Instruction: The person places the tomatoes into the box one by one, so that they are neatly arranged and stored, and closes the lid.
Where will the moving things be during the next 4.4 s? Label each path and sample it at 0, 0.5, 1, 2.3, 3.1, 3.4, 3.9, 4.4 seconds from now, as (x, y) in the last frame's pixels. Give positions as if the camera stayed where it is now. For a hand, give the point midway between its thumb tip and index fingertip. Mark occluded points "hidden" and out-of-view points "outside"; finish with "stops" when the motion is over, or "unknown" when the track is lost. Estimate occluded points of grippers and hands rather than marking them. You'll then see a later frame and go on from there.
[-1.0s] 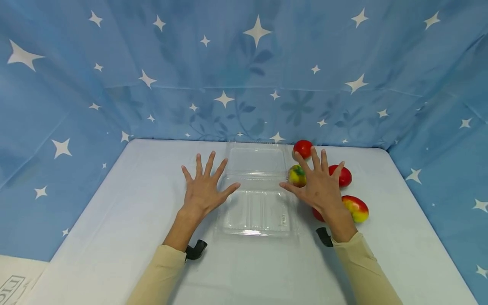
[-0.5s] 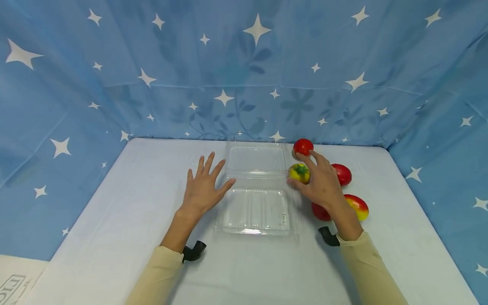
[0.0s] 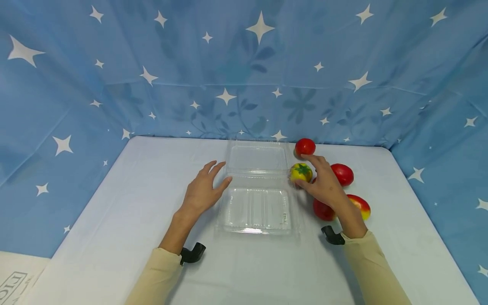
small red-yellow tomato: (301, 175) (301, 175) (301, 175) (303, 175) (306, 164) (303, 164) (293, 167) (287, 167)
left hand: (231, 171) (230, 173) (228, 176) (228, 181) stops
right hand: (303, 170) (306, 169) (307, 173) (307, 174) (310, 163) (309, 162) (297, 163) (291, 165)

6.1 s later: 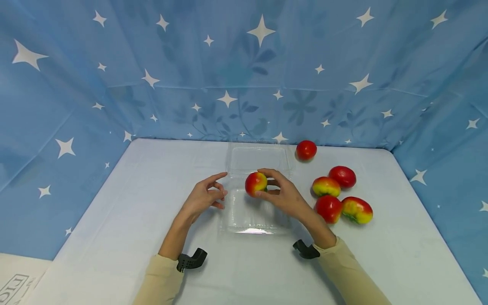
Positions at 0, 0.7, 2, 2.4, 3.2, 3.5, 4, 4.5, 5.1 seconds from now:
small red-yellow tomato: (256, 184) (245, 190) (239, 190) stops
right hand: (260, 183) (250, 190) (245, 191) (246, 189) (245, 191) (248, 188) (264, 184) (284, 179) (306, 174)

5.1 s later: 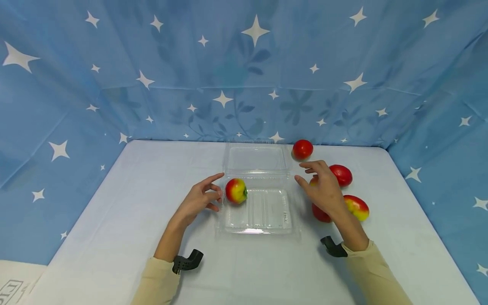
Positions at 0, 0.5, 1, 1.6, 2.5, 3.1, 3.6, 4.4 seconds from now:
red-yellow tomato: (317, 183) (317, 183) (317, 183) (323, 184) (321, 180) (318, 175) (312, 174) (297, 173)
right hand: (303, 173) (315, 174) (321, 177) (323, 182) (324, 176) (319, 172) (315, 171) (302, 169)

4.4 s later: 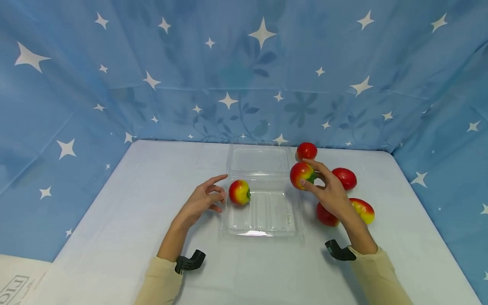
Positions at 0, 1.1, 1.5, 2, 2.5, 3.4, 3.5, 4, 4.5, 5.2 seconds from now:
red-yellow tomato: (302, 175) (281, 186) (275, 189) (269, 194) (263, 201) (250, 212) (249, 212) (244, 214) (243, 214) (241, 215)
right hand: (306, 171) (285, 184) (280, 187) (274, 193) (267, 201) (253, 209) (251, 209) (248, 212) stops

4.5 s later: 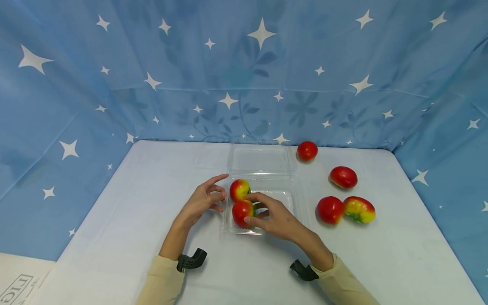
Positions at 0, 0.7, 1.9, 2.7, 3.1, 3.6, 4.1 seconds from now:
right hand: (247, 211) (245, 212) (250, 211) (280, 196) (294, 189) (311, 183) (324, 183)

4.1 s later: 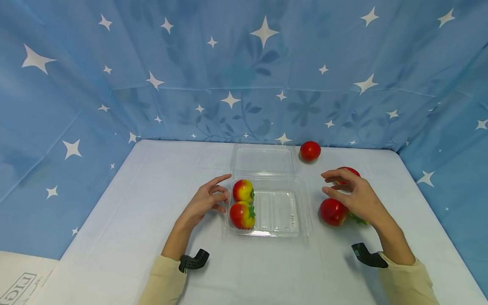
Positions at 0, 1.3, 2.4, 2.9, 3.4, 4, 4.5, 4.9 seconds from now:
red-yellow tomato: (361, 213) (361, 213) (365, 207) (366, 199) (365, 191) (353, 188) (345, 185) (330, 186)
right hand: (328, 183) (353, 194) (359, 207) (364, 196) (365, 186) (349, 186) (343, 183) (327, 184)

